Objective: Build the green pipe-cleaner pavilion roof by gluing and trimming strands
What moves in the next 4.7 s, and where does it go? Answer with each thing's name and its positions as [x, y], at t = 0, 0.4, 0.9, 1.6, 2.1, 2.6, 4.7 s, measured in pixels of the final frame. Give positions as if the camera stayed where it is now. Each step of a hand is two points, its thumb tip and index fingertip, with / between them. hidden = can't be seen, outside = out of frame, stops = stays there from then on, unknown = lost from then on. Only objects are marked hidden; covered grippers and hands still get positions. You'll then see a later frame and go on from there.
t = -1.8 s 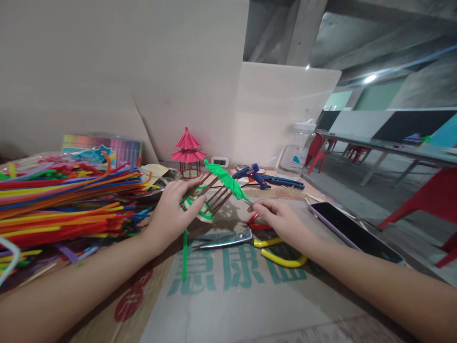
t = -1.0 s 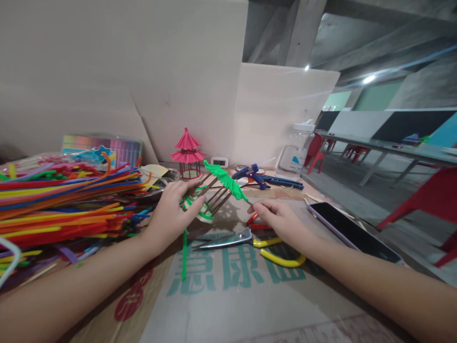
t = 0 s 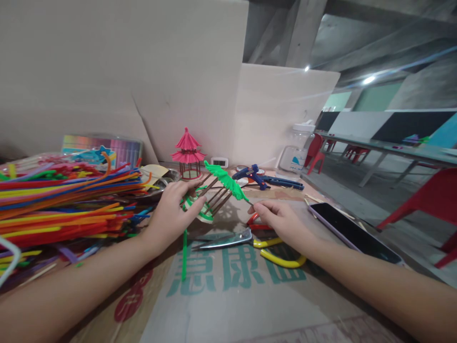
left hand: [205, 196]/[203, 183] [205, 197]/[204, 183] [205, 197]/[203, 183] [206, 197]/[203, 183] [205, 197]/[203, 183] [206, 201]/[204, 194] [211, 210]/[211, 193]

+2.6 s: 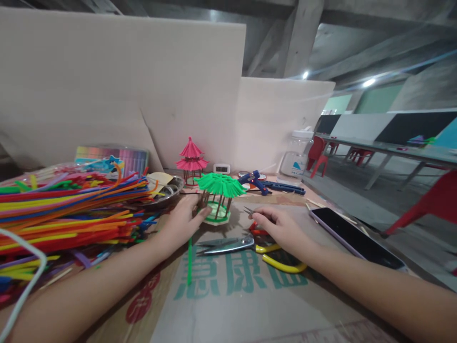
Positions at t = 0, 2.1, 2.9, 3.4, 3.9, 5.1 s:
green pipe-cleaner pavilion: [218, 194] [219, 197] [218, 198] [220, 200] [220, 196] [241, 203]
small metal snips: [249, 212] [251, 212] [253, 212] [251, 217] [253, 220] hidden
left hand: [210, 207]/[208, 201] [215, 216]/[214, 199] [212, 216]/[205, 213] [212, 225]/[207, 216] [210, 221]/[203, 217] [209, 207]/[209, 217]
right hand: [253, 215]/[251, 223] [255, 218]/[249, 221] [256, 216]/[249, 221] [253, 220]/[247, 223] [250, 230]/[248, 228] [247, 227]/[244, 231]

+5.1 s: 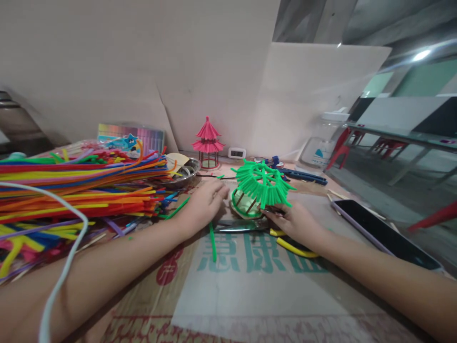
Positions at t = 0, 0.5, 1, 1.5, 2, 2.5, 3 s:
green pipe-cleaner pavilion: [258, 188] [261, 188] [258, 188] [249, 186] [234, 177] [235, 180] [236, 180]
small metal snips: hidden hidden hidden hidden [271, 213] [271, 200] [275, 191]
left hand: [227, 188]/[227, 199] [221, 185]/[220, 196] [224, 192]/[230, 176] [237, 207]/[233, 198] [227, 197]/[223, 191] [230, 200]/[234, 184] [228, 195]/[218, 189]
right hand: [264, 212]/[260, 214] [265, 209]/[262, 214] [265, 212]/[260, 216] [263, 212]/[257, 210] [273, 220]/[263, 214] [273, 206]/[268, 213] [278, 198]/[271, 201]

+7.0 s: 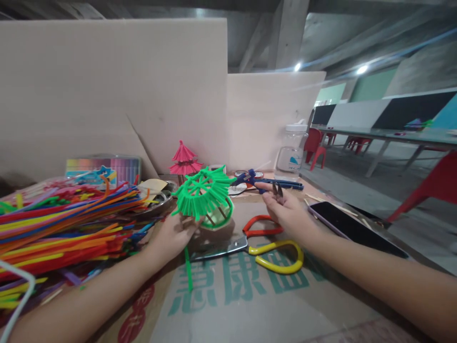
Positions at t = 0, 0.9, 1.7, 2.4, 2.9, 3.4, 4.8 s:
small metal snips: [277, 191] [277, 184] [260, 194] [248, 212] [247, 216] stops
right hand: [261, 192]/[256, 188] [259, 188]/[260, 196] [260, 194]/[249, 192] [251, 217]/[243, 220] [248, 217]/[245, 230] [247, 220]/[253, 235] [246, 219]/[249, 231]

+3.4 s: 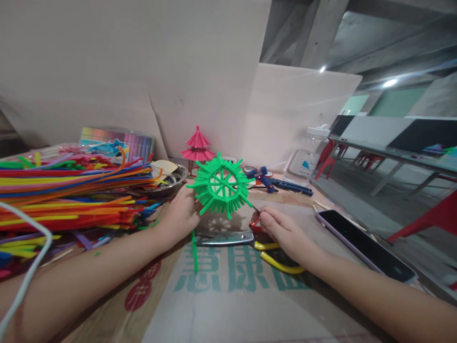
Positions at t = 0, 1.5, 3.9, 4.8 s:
left hand: [202, 207]/[202, 209] [206, 207]/[210, 204] stops

